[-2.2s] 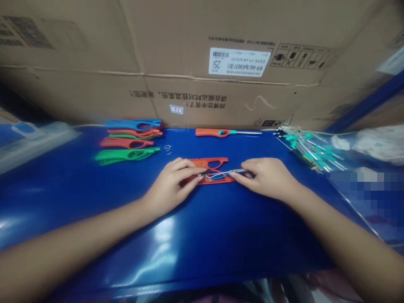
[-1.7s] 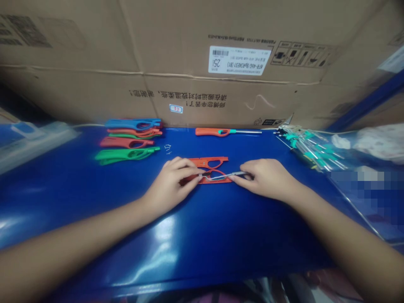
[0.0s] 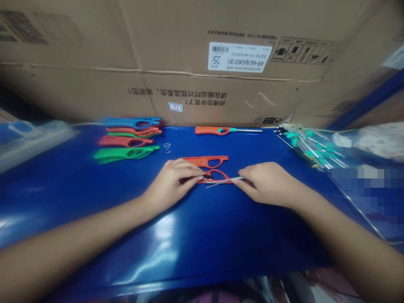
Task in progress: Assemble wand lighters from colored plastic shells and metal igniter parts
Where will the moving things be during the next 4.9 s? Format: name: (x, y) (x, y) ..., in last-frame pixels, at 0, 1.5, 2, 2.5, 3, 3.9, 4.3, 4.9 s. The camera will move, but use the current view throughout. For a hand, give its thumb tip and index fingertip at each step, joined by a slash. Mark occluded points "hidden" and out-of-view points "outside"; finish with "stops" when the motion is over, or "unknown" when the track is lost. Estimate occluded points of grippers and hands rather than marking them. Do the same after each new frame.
left hand: (203, 178)/(208, 176) (204, 178)/(207, 177) (204, 189)/(207, 180) (205, 190)/(211, 174) (207, 190)/(214, 182) (204, 190)/(218, 185) (204, 190)/(218, 186) (205, 190)/(218, 188)
right hand: (234, 180)/(248, 185) (233, 180)/(236, 184) (235, 181)/(238, 184) (225, 179)/(222, 181) (222, 179)/(224, 185) (230, 181)/(232, 182) (228, 183)/(227, 186) (228, 184)/(229, 187)

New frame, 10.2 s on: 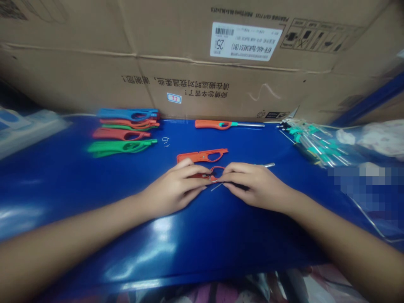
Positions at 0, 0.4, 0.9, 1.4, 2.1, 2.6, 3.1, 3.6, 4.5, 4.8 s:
right hand: (228, 185)/(218, 184) (227, 185)/(217, 184) (227, 186)/(219, 184) (230, 181)/(224, 183) (231, 180)/(225, 182) (231, 179)/(226, 183) (232, 180)/(227, 181) (231, 182)/(227, 183) (231, 177)/(228, 179) (230, 176)/(227, 179)

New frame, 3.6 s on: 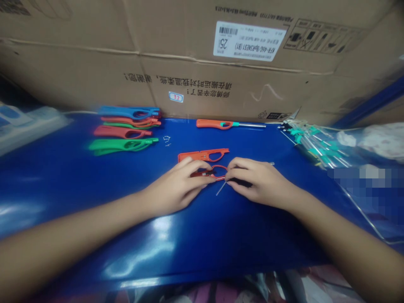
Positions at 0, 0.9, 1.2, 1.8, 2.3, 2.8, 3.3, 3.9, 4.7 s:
metal igniter wand with wires: (242, 173) (242, 172) (242, 173) (242, 174) (242, 175) (242, 176) (242, 177) (243, 177) (254, 176)
right hand: (232, 182)/(228, 183) (232, 177)/(229, 178) (231, 176)/(228, 179) (231, 177)/(226, 181) (231, 176)/(226, 181) (231, 178)/(227, 183) (233, 179)/(227, 182) (232, 178)/(228, 181) (265, 142)/(261, 143)

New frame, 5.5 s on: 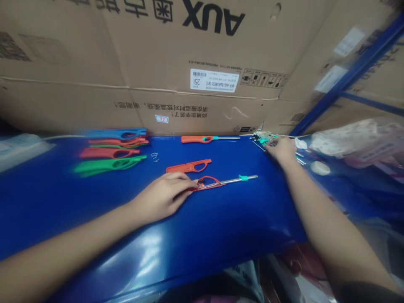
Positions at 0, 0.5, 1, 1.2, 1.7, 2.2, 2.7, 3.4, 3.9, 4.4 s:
orange lighter shell half: (199, 185) (198, 185) (199, 184) (198, 185) (200, 183) (197, 186) (194, 187) (193, 190) stops
metal igniter wand with wires: (234, 180) (232, 181) (231, 181) (230, 181) (231, 181) (229, 180) (225, 181) stops
small teal plastic trigger: (263, 142) (229, 157) (224, 171) (221, 170) (218, 168) (209, 180) (206, 181) (204, 185) stops
left hand: (191, 192)/(201, 188) (188, 192)/(201, 185) (188, 192)/(201, 186) (188, 193)/(201, 187) (187, 200)/(206, 197) (190, 191)/(197, 183) (192, 190)/(199, 184) (191, 194)/(199, 185) (191, 197)/(199, 187) (191, 197)/(201, 184)
right hand: (265, 145)/(268, 147) (230, 152)/(227, 153) (227, 169)/(227, 169) (225, 173)/(228, 173) (222, 172)/(225, 173) (217, 181)/(218, 182) (214, 182)/(215, 185) (211, 187)/(212, 190) stops

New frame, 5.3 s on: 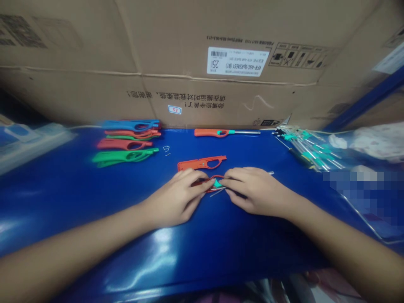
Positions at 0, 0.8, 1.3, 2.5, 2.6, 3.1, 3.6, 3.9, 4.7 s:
right hand: (228, 192)/(222, 188) (227, 194)/(222, 194) (231, 185)/(231, 186) (230, 187)/(229, 191) (230, 187)/(229, 191) (228, 185)/(229, 186) (229, 185)/(226, 188) (226, 185)/(226, 189) (229, 187)/(230, 193)

